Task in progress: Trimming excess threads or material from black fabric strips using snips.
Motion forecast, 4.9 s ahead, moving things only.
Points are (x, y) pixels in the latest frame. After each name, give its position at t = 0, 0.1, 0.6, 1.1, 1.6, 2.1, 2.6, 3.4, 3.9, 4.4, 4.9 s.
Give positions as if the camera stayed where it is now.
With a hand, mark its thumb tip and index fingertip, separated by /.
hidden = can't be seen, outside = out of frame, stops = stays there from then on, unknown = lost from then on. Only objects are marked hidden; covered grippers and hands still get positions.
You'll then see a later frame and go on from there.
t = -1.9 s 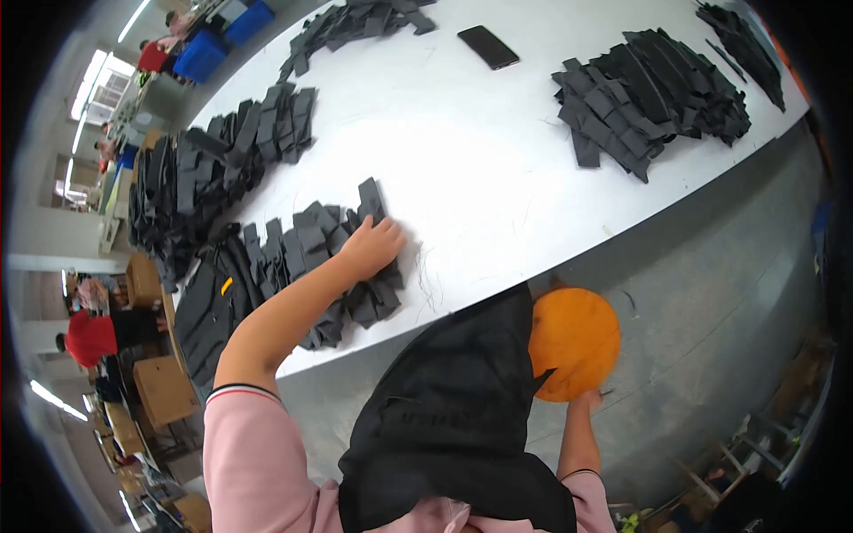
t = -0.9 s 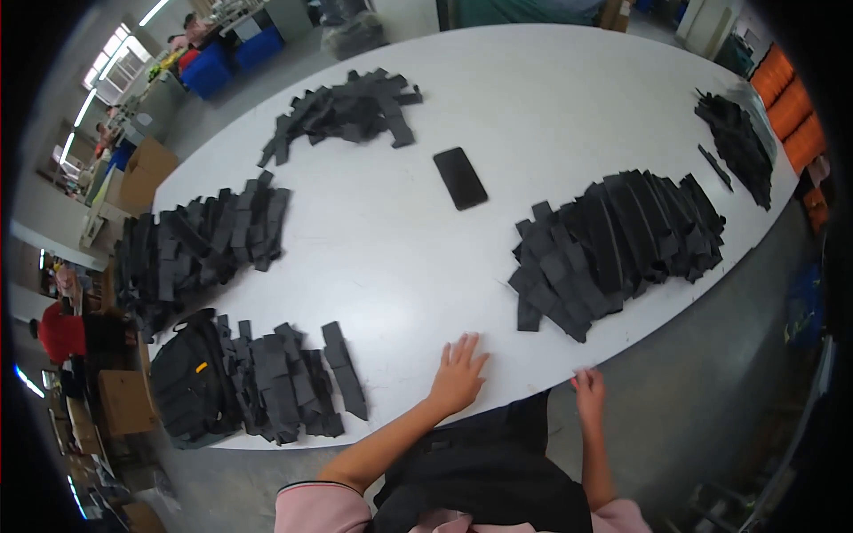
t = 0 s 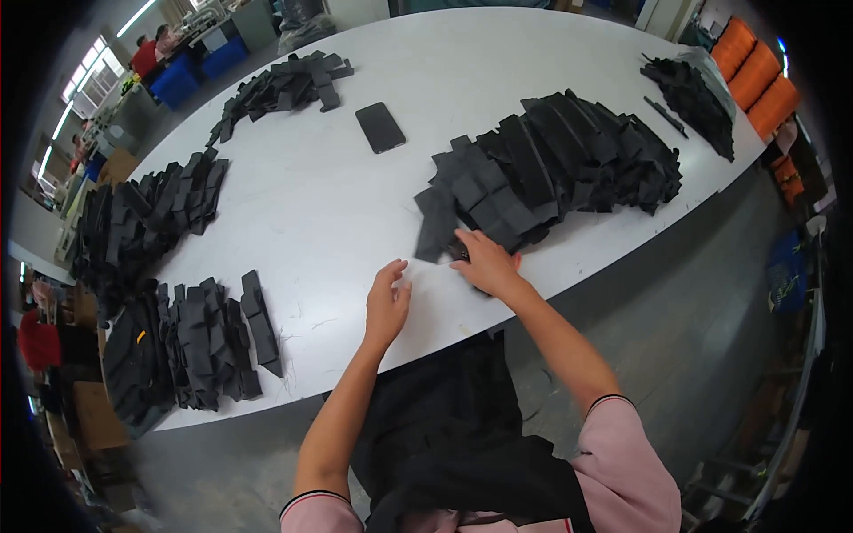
black thread snips with orange loop: (460, 249) (465, 243) (524, 201) (411, 291) (435, 303) (385, 300) (393, 297) (366, 331) (367, 329) (368, 329) (366, 345)
black fabric strip with sewn loops: hidden hidden (493, 199) (376, 288) (365, 308) (368, 304) (367, 334) (362, 343) (364, 343) (359, 349) (355, 371)
left hand: (410, 285)/(404, 263) (415, 279)/(408, 256) (467, 253)/(454, 215) (349, 285)/(383, 270) (354, 313)/(366, 291) (377, 322)/(352, 297) (345, 328)/(359, 327) (334, 316)/(355, 345) (336, 318)/(355, 348) (331, 318)/(351, 350) (334, 319)/(359, 346)
right hand: (457, 265)/(460, 233) (455, 254)/(462, 226) (506, 220)/(521, 188) (400, 300)/(388, 306) (404, 311)/(403, 304) (378, 312)/(369, 276) (391, 317)/(379, 310) (377, 333)/(362, 317) (381, 330)/(359, 316) (379, 333)/(364, 319) (380, 344)/(366, 334)

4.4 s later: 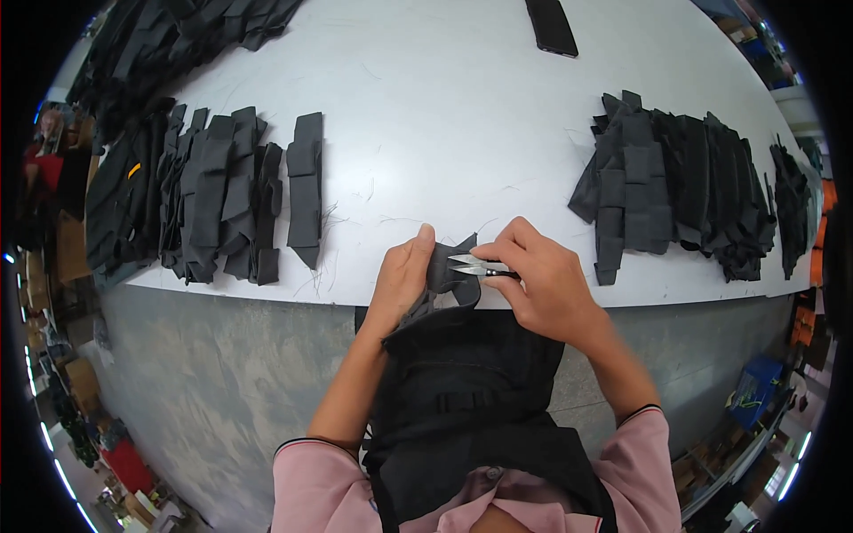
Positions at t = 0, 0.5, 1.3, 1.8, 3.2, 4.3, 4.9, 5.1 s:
black thread snips with orange loop: (485, 268) (473, 288) (476, 292) (495, 272) (518, 269) (462, 308) (461, 309) (468, 319)
black fabric strip with sewn loops: (446, 276) (433, 305) (434, 309) (470, 256) (429, 233) (419, 223) stops
left hand: (426, 223)/(430, 269) (434, 227)/(448, 273) (444, 232)/(451, 284) (464, 275)/(458, 234) (446, 260)/(437, 230) (396, 234)/(435, 216) stops
right hand: (495, 278)/(487, 254) (490, 293)/(483, 277) (491, 300)/(477, 281) (490, 275)/(489, 270) (504, 279)/(506, 257) (461, 316)/(466, 297) (463, 317)/(467, 301) (470, 322)/(476, 305)

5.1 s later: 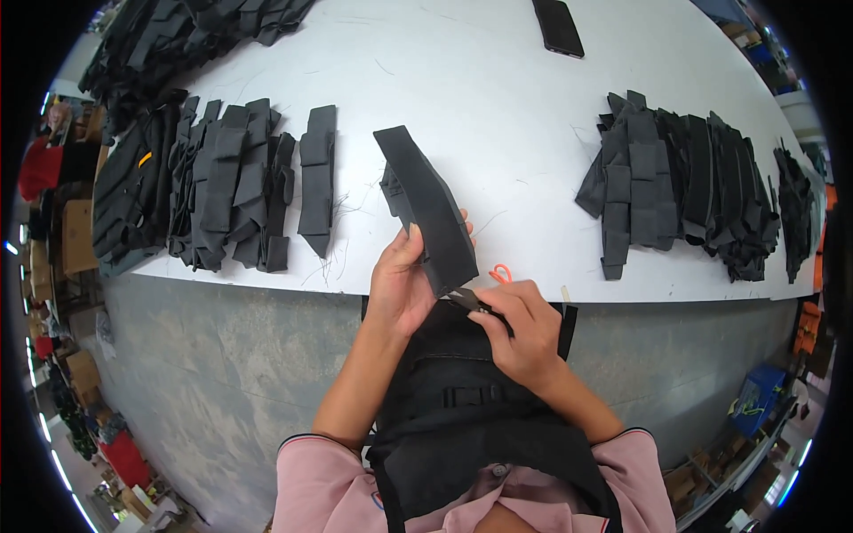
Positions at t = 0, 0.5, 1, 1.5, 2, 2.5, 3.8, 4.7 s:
black thread snips with orange loop: (477, 306) (474, 269) (496, 270) (496, 268) (496, 274) (510, 278) (442, 276) (473, 309)
black fabric strip with sewn loops: (431, 212) (434, 213) (438, 222) (444, 227) (444, 229) (448, 234) (446, 231) (430, 225)
left hand: (412, 223)/(445, 209) (425, 239)/(450, 217) (420, 239)/(447, 230) (418, 239)/(444, 234) (422, 242)/(448, 236) (422, 244)/(451, 246) (436, 253)/(458, 250) (434, 238)/(430, 261)
right hand: (478, 310)/(486, 292) (474, 275)/(475, 256) (492, 274)/(497, 259) (496, 278)/(502, 259) (503, 287)/(506, 266) (504, 284)/(509, 267) (447, 281)/(450, 265) (469, 316)/(469, 296)

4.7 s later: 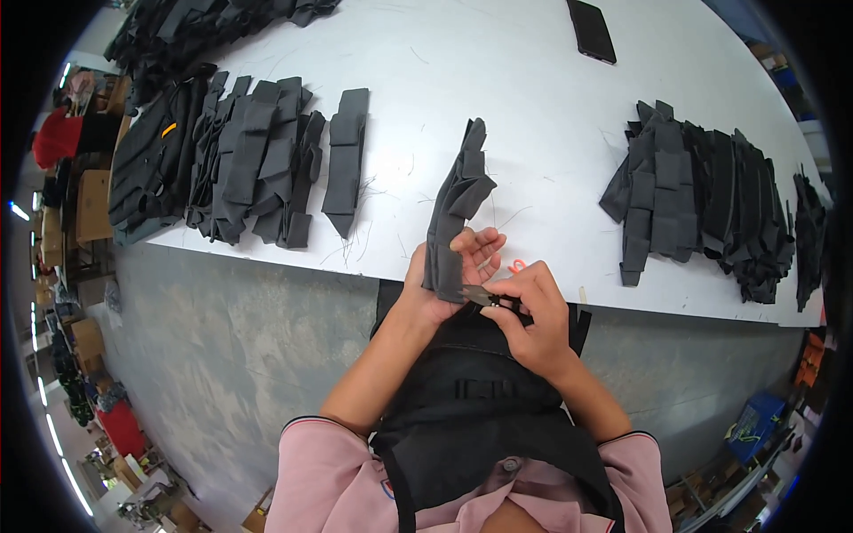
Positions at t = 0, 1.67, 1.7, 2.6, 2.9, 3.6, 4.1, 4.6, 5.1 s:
black thread snips with orange loop: (494, 300) (520, 258) (520, 258) (524, 263) (501, 248) (552, 241) (538, 221) (559, 233) (545, 211)
black fabric strip with sewn loops: (457, 213) hidden hidden (473, 261) (476, 264) (485, 276) (482, 265) (484, 240) (489, 264)
right hand: (489, 307)/(491, 286) (523, 272)/(528, 250) (523, 270)/(529, 249) (525, 271)/(527, 252) (507, 257)/(508, 237) (535, 240)/(548, 218) (532, 231)/(536, 220) (551, 234)/(561, 222) (520, 216)/(530, 222)

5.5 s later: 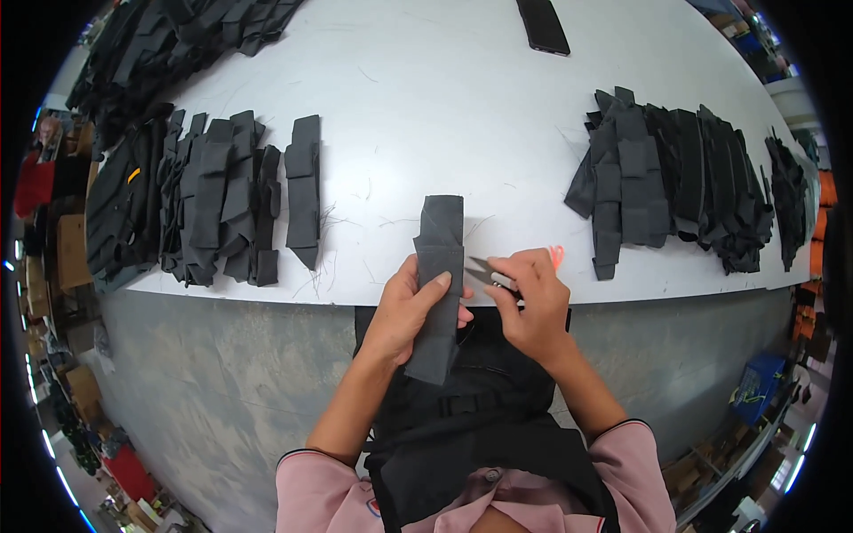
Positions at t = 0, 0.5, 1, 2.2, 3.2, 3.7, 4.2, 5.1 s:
black thread snips with orange loop: (494, 277) (482, 273) (462, 271) (501, 265) (493, 288) (468, 284) (469, 292) (480, 307)
black fabric strip with sewn loops: (439, 284) (443, 290) (442, 291) (454, 282) (436, 264) (436, 263) (444, 286) (446, 284)
left hand: (447, 273)/(448, 265) (454, 280)/(454, 269) (456, 280)/(454, 268) (466, 275)/(467, 261) (441, 271)/(441, 247) (440, 272)/(436, 244) (440, 291)/(445, 271) (446, 300)/(449, 281)
right hand: (491, 284)/(498, 262) (486, 282)/(489, 260) (480, 281)/(472, 256) (476, 267)/(486, 252) (482, 292)/(490, 269) (479, 294)/(479, 277) (475, 301)/(474, 284) (483, 319)/(484, 292)

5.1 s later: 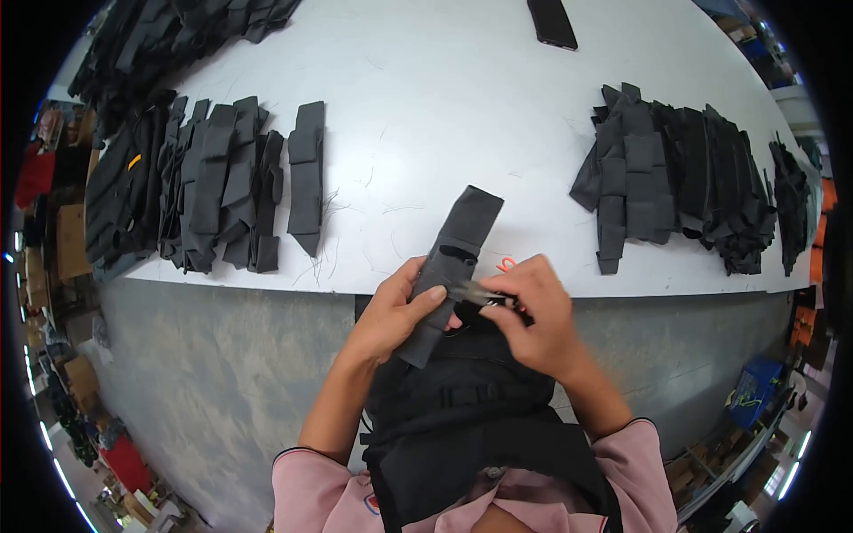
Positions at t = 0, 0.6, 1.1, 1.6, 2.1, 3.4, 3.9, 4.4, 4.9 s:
black thread snips with orange loop: (484, 296) (501, 301) (506, 257) (510, 257) (478, 256) (494, 268) (465, 309) (465, 310) (453, 314)
black fabric strip with sewn loops: (449, 273) (444, 266) (445, 269) (452, 273) (461, 274) (432, 244) (415, 218) (412, 215) (408, 213)
left hand: (449, 289)/(452, 270) (444, 268)/(449, 259) (448, 279)/(448, 253) (455, 283)/(454, 255) (460, 289)/(452, 252) (433, 247)/(445, 240) (408, 213)/(423, 209) (405, 208)/(422, 207) (399, 208)/(417, 201)
right hand: (487, 308)/(489, 280) (493, 313)/(491, 279) (503, 264)/(510, 242) (507, 262)/(515, 244) (494, 264)/(486, 241) (471, 286)/(479, 269) (466, 320)/(470, 301) (468, 320)/(470, 303) (456, 323)/(458, 305)

